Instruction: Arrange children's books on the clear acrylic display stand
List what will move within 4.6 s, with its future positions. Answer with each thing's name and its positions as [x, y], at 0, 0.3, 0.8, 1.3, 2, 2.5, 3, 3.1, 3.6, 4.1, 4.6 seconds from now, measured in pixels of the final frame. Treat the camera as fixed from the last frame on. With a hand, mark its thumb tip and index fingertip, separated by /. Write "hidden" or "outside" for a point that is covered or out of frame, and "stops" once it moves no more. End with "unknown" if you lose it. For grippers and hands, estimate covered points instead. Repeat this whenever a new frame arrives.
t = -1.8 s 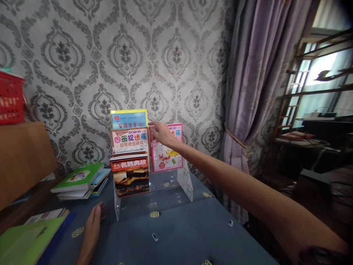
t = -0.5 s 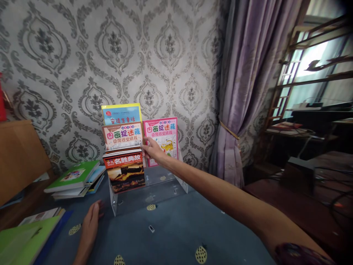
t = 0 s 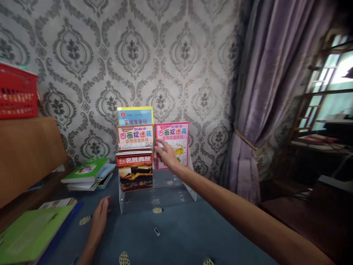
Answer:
left hand: [107, 198]/[111, 197] [109, 195]/[112, 192] [117, 157]/[120, 157] [118, 157]/[119, 163] [118, 163]/[119, 166] [118, 164]/[119, 167] [118, 169]/[120, 166] [118, 168]/[120, 165] [118, 167]/[119, 163] [118, 169]/[118, 165] [102, 202]/[104, 195]
right hand: [153, 147]/[152, 140] [153, 161]/[153, 157] [147, 157]/[147, 156] [148, 158]/[147, 156] [148, 166]/[149, 162] [148, 166]/[149, 164] [147, 166]/[150, 164] [146, 166]/[151, 163] [147, 165]/[152, 165] [143, 170]/[146, 170] [144, 175]/[146, 170]

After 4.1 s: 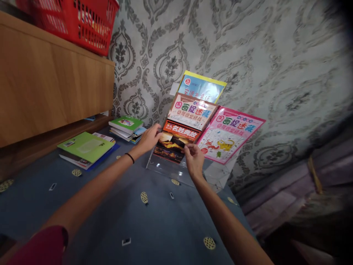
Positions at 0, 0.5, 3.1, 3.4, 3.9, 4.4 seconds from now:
green paperback with a boy playing guitar: [87, 146] [87, 146] [134, 177] [139, 176] [145, 180] [139, 204]
left hand: [160, 134]/[162, 130] [140, 152]/[142, 149] unknown
right hand: [185, 146]/[185, 147] [184, 150]/[186, 147] [154, 198]/[147, 193] [157, 184]/[150, 184] [158, 181]/[154, 177] [156, 182]/[158, 173]

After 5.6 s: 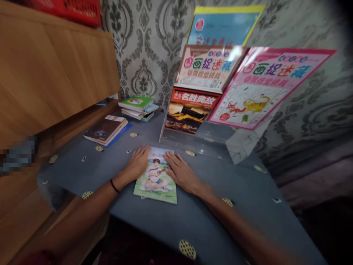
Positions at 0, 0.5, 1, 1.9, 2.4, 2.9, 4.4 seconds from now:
green paperback with a boy playing guitar: [157, 174] [157, 172] [159, 173] [158, 175] [156, 175] [158, 171] [160, 164]
left hand: [144, 159]/[151, 150] [145, 158]/[152, 150] [144, 158]/[151, 151] [146, 158]/[150, 150] [148, 155]/[150, 148] [151, 150]/[148, 147] [172, 121]/[183, 113]
right hand: [165, 170]/[161, 156] [151, 215]/[143, 191] [143, 222]/[134, 199] [164, 167]/[165, 156] stops

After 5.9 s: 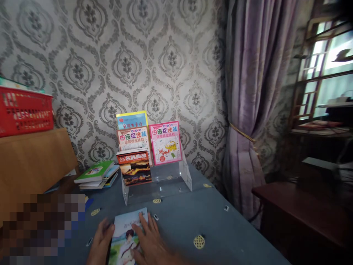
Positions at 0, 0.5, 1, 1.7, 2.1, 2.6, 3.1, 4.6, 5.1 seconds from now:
green paperback with a boy playing guitar: [129, 243] [137, 240] [164, 173] [170, 146] [172, 150] [171, 150] [172, 158] stops
left hand: [115, 220]/[111, 219] [116, 209]/[117, 212] [148, 157]/[146, 165] [158, 137]/[157, 138] [159, 141]/[160, 141] [158, 139]/[158, 138] [160, 143]/[157, 144] [159, 144]/[160, 143] [160, 149]/[162, 147]
right hand: [131, 256]/[132, 225] [144, 212]/[143, 205] [177, 159]/[176, 161] [179, 138]/[179, 138] [180, 143]/[181, 142] [179, 142]/[180, 143] [182, 148]/[181, 145] [183, 150]/[182, 148] [182, 151]/[181, 151]

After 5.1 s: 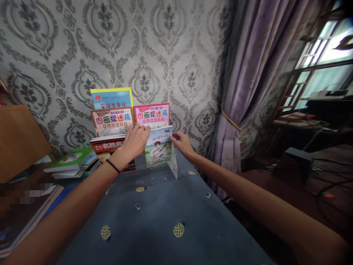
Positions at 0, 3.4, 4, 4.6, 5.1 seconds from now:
blue fantasy paperback with dark brown back: [23, 211] [2, 225] outside outside outside
left hand: [144, 135]/[147, 133] [23, 240]/[12, 230] outside/[7, 259] outside/[109, 256] [71, 240]/[82, 221]
right hand: [170, 137]/[169, 137] [158, 192]/[160, 188] [117, 233]/[115, 234] [85, 258]/[78, 245] outside/[65, 261]

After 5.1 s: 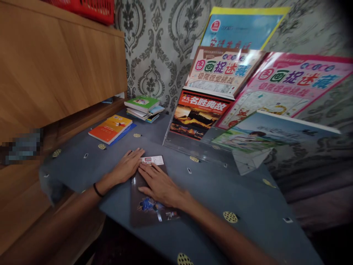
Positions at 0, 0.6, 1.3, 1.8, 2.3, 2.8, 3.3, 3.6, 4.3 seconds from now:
blue fantasy paperback with dark brown back: [152, 189] [150, 188] [154, 181] [155, 180] [155, 181] [169, 161] [161, 185] [162, 185] [159, 183]
left hand: [140, 160]/[146, 153] [140, 160]/[144, 156] [139, 171]/[140, 168] [142, 173]/[146, 164] [150, 200]/[158, 186] [154, 154]/[151, 160] [147, 174]/[147, 169] [147, 179]/[152, 175] [167, 181]/[170, 170]
right hand: [138, 189]/[137, 169] [159, 199]/[159, 177] [152, 192]/[147, 177] [165, 184]/[169, 167] [172, 183]/[171, 169] [188, 177]/[181, 169] [183, 175]/[181, 171] [146, 179]/[144, 164] [173, 164]/[167, 155]

